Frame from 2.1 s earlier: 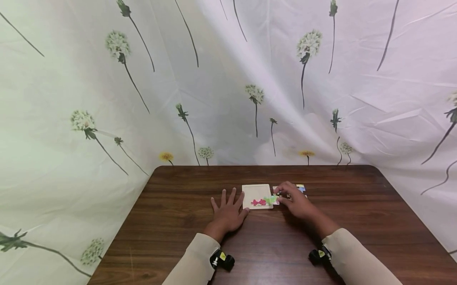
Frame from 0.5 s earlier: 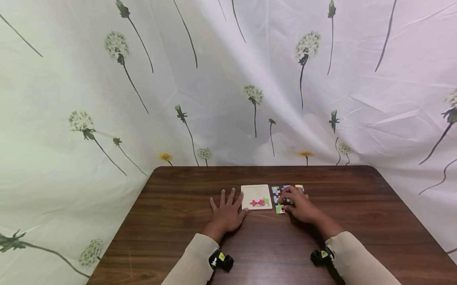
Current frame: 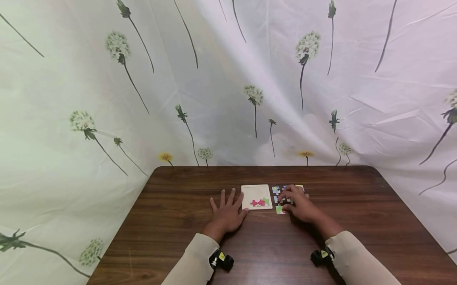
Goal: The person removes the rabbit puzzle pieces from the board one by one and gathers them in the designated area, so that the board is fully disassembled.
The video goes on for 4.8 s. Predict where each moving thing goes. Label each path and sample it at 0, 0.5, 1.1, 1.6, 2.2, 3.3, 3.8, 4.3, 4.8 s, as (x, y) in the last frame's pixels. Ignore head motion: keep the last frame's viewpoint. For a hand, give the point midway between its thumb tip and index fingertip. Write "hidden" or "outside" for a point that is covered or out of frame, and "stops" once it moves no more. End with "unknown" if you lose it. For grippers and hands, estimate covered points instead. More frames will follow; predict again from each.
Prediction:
right hand: (271, 204) (267, 200) (258, 199) (251, 200) (249, 203) stops

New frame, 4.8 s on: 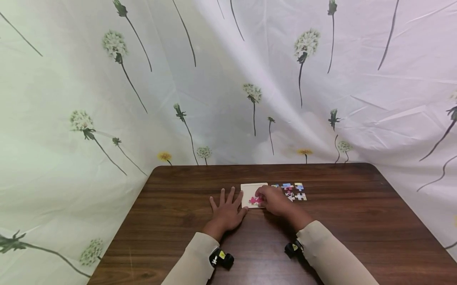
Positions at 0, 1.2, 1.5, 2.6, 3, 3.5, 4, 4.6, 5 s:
pink puzzle piece: (255, 200) (261, 199) (266, 199) (292, 203) (292, 204) (292, 206) (292, 207) (290, 208) hidden
right hand: (248, 201) (254, 198) (261, 199) (283, 203) (285, 205) (285, 206) (285, 206) (281, 204) (274, 202)

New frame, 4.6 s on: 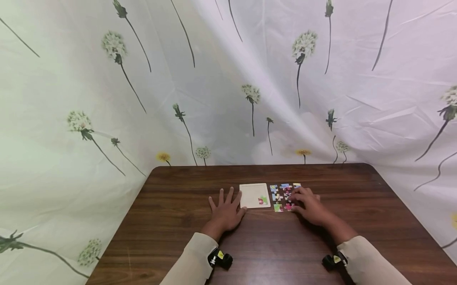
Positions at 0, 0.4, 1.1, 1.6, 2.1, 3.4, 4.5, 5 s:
green and pink puzzle piece: (263, 200) (263, 200) (263, 200) (263, 200) (263, 201) (262, 199) (284, 194) (291, 197)
right hand: (279, 204) (272, 202) (260, 200) (255, 201) (255, 202) (256, 198) (271, 198) (281, 199)

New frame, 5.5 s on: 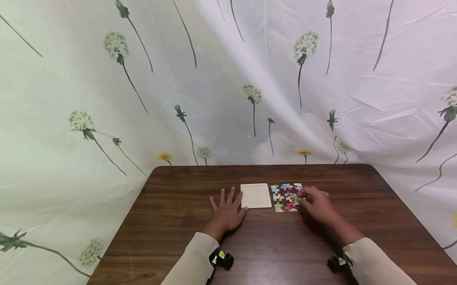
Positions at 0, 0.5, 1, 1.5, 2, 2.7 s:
green and pink puzzle piece: (298, 199) (301, 200) (302, 203) (304, 206) (303, 207) hidden
right hand: (289, 199) (294, 198) (296, 200) (298, 203) (294, 208) unknown

